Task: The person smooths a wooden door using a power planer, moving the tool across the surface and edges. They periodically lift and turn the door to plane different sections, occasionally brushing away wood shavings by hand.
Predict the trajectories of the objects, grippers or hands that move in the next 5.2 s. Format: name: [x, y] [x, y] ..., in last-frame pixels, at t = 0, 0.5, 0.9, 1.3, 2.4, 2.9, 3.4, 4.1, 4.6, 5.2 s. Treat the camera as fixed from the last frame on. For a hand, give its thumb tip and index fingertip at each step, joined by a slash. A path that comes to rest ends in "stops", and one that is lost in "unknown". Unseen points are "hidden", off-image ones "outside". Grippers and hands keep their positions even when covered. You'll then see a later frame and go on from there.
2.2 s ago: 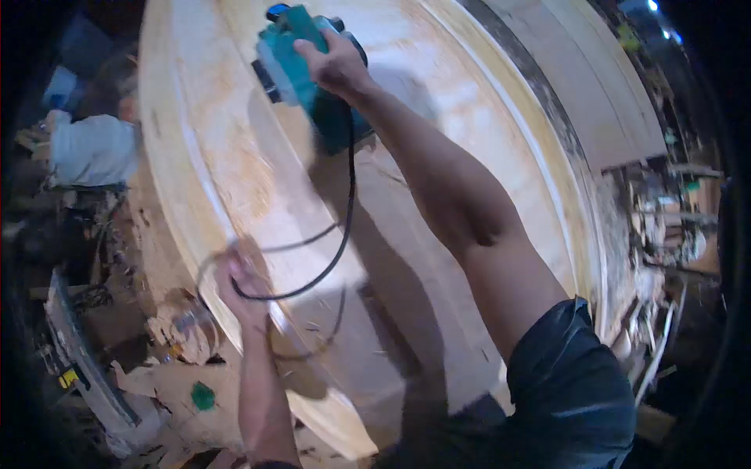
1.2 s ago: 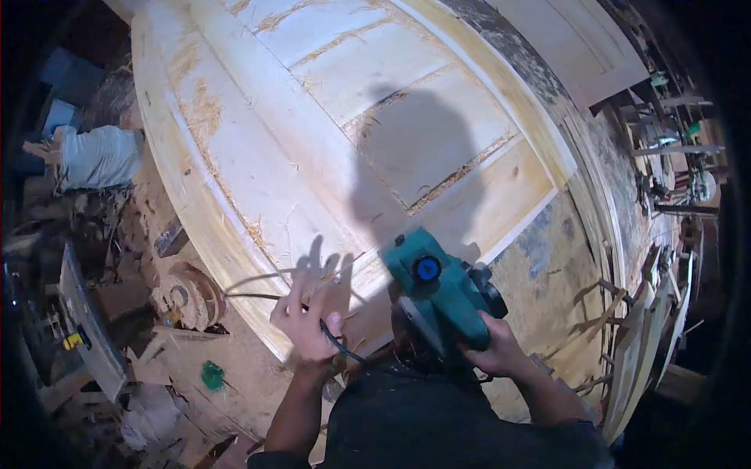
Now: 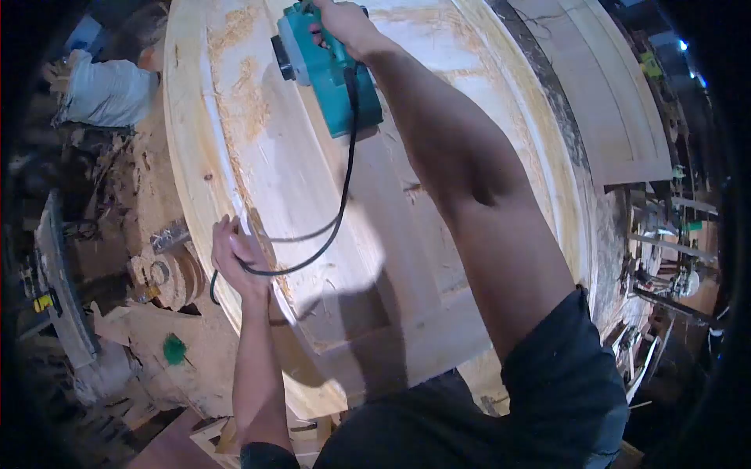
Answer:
teal electric planer: [329, 64] [418, 348] [307, 170] [280, 26] [164, 74] outside outside outside outside [316, 12]
black power cord: [319, 252] [319, 360] [311, 333] [305, 222] [143, 197] [192, 129] [199, 82] outside outside [244, 30]
left hand: [233, 233]/[237, 219] [289, 304]/[283, 279] [243, 248]/[234, 232] [246, 238]/[238, 227] [108, 238]/[115, 243] [141, 123]/[144, 121] outside outside stops
right hand: [310, 2]/[311, 16] [442, 374]/[439, 353] [350, 140]/[354, 161] outside/[277, 3] [326, 282]/[344, 249] [262, 2]/outside [281, 35]/[295, 24] outside outside [308, 17]/[324, 15]

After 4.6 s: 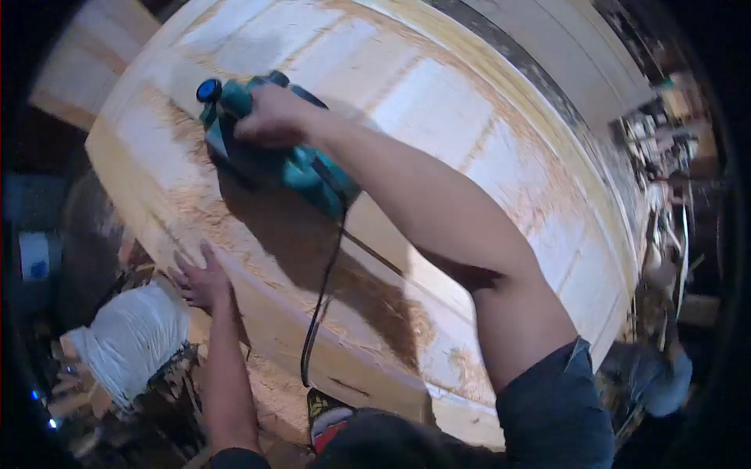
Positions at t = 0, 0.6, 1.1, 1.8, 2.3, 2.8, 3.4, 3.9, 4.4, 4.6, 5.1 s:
teal electric planer: [272, 141] [519, 306] [352, 160] [532, 328] [434, 229] [281, 128] [548, 360] [471, 277] [532, 304] [552, 341] [470, 261]
black power cord: [319, 305] [510, 385] [399, 343] [508, 396] [484, 348] [328, 298] [506, 418] [520, 393] [523, 396] [529, 402] [497, 380]
left hand: [205, 244]/[174, 254] [202, 239]/[173, 252] [202, 243]/[173, 254] [197, 239]/[169, 249] [203, 242]/[175, 252] [202, 244]/[173, 255] [539, 366]/[540, 348] [386, 260]/[365, 230] [249, 251]/[220, 240] [249, 250]/[214, 245] [256, 257]/[219, 246]
right hand: [246, 139]/[254, 125] [548, 346]/[550, 330] [302, 151]/[319, 137] [562, 365]/[562, 351] [463, 261]/[456, 239] [222, 98]/[253, 97] [554, 393]/[554, 380] [466, 316]/[459, 286] [521, 335]/[518, 311] [569, 374]/[572, 360] [507, 309]/[504, 288]

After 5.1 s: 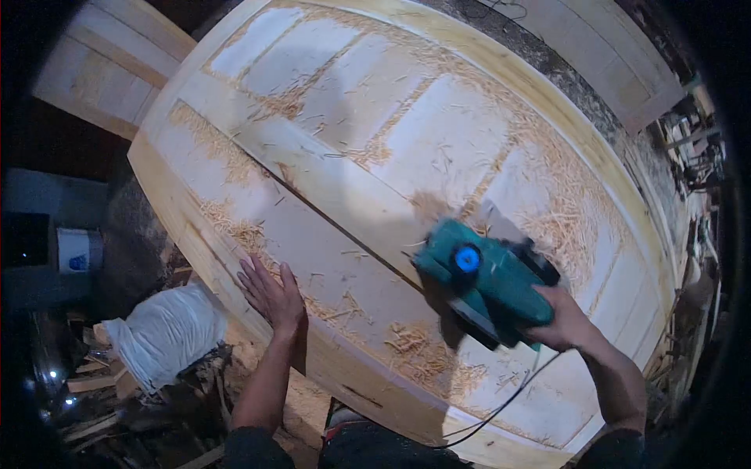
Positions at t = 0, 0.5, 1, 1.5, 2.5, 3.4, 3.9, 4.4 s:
teal electric planer: [483, 281] [315, 156] [568, 359] [555, 343] [228, 112] [316, 187] [193, 116] [199, 110]
black power cord: [502, 406] [364, 316] [536, 436] [544, 423] [268, 241] [298, 321] [192, 196] [181, 199]
left hand: [284, 267]/[250, 256] [284, 267]/[254, 254] [289, 279]/[260, 267] [290, 278]/[258, 268] [199, 179]/[181, 180] [197, 182]/[180, 178] [194, 182]/[182, 173] [198, 160]/[189, 150]
right hand: [521, 332]/[521, 310] [272, 134]/[283, 123] [588, 397]/[588, 375] [580, 384]/[580, 366] [201, 97]/[222, 95] [337, 230]/[340, 206] [192, 109]/[199, 103] [188, 99]/[206, 108]

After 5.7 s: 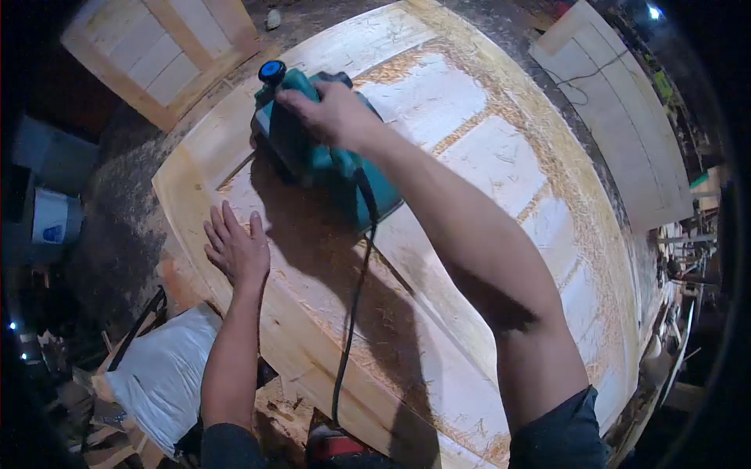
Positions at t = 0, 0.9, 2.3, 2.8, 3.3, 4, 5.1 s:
teal electric planer: [323, 147] [429, 218] [341, 130] [522, 349] [492, 304] [358, 154] [314, 132]
black power cord: [351, 322] [464, 372] [362, 317] [485, 436] [492, 415] [372, 331] [311, 320]
right hand: [285, 100]/[307, 116] [459, 242]/[450, 212] [319, 112]/[331, 111] [547, 398]/[547, 370] [523, 351]/[522, 331] [351, 115]/[351, 125] [329, 95]/[328, 120]

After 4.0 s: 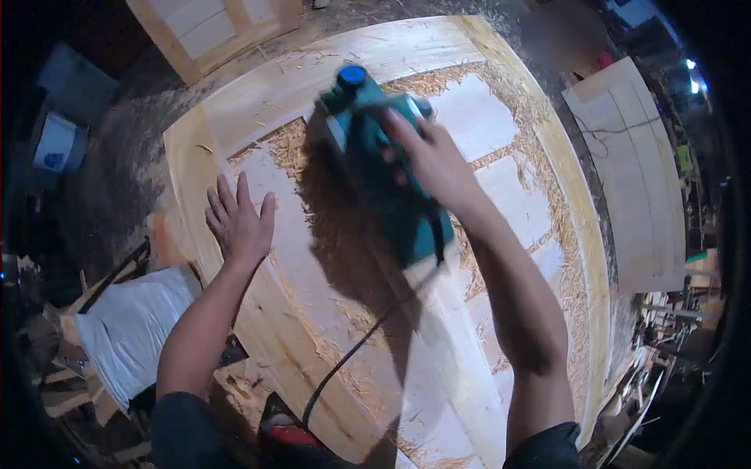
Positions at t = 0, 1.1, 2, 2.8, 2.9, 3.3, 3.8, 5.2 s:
teal electric planer: [385, 164] [359, 134] outside [293, 387] [302, 384] [297, 407] [290, 408] [300, 411]
black power cord: [358, 342] [298, 317] outside [179, 377] hidden hidden hidden hidden
left hand: [268, 198]/[239, 174] [269, 203]/[243, 175] [297, 446]/[309, 430] [112, 247]/[112, 251] [111, 247]/[112, 251] [115, 208]/[118, 211] [157, 116]/[159, 122] [269, 31]/[268, 33]
right hand: [390, 125]/[385, 132] [372, 98]/[362, 121] outside [287, 418]/[293, 422] [289, 407]/[296, 413] [290, 432]/[298, 438] [293, 437]/[300, 442] [324, 141]/[323, 191]

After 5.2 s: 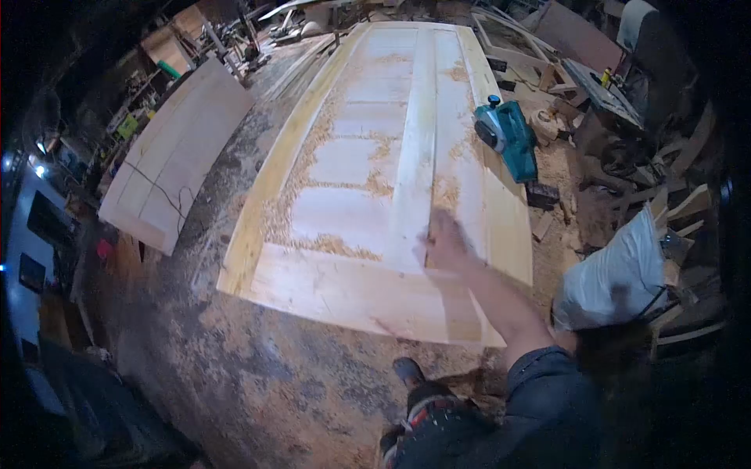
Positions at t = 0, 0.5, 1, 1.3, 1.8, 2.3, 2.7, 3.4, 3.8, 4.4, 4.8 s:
teal electric planer: [507, 136] [507, 136] [507, 136] [507, 136] [507, 136] [507, 136] [507, 136] [507, 136] [505, 138] [433, 249] [407, 268]
black power cord: hidden hidden hidden hidden hidden hidden hidden [537, 227] [530, 225] [517, 221] [510, 252]
left hand: [375, 432]/[376, 433] [335, 400]/[337, 399] [337, 402]/[341, 397] [361, 394]/[361, 388] [368, 389]/[369, 383] [377, 383]/[377, 380] [369, 400]/[369, 397] [435, 268]/[417, 240] [437, 263]/[418, 236] [395, 253]/[389, 238] [390, 273]/[378, 252]
right hand: [421, 235]/[438, 210] [427, 256]/[431, 240] [474, 324]/[486, 311] [453, 336]/[469, 325] [472, 329]/[472, 327] [480, 329]/[481, 322] [464, 339]/[474, 323] [533, 229]/[539, 224] [515, 122]/[518, 120] [445, 243]/[455, 229] [432, 248]/[445, 245]

